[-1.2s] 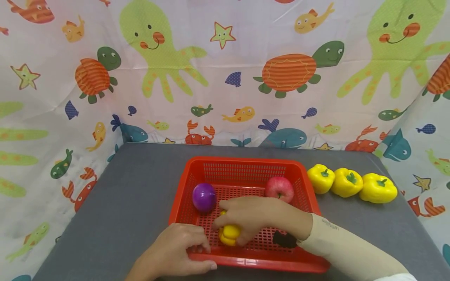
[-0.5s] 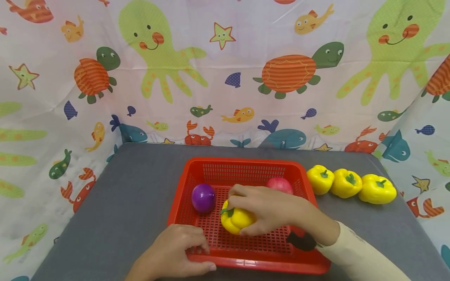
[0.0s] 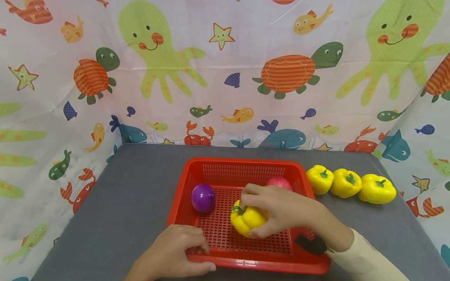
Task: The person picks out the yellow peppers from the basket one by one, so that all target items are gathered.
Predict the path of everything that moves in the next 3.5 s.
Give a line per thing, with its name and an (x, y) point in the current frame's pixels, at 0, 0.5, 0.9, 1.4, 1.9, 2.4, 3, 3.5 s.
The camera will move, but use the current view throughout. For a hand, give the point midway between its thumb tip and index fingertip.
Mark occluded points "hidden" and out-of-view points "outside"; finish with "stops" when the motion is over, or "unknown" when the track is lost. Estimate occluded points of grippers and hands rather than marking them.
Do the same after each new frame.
yellow bell pepper: (249, 219) (261, 220) (273, 210) (296, 209) (314, 198) (336, 201) (330, 208) (322, 207)
right hand: (248, 223) (260, 224) (273, 217) (296, 216) (317, 204) (338, 207) (330, 213) (327, 214)

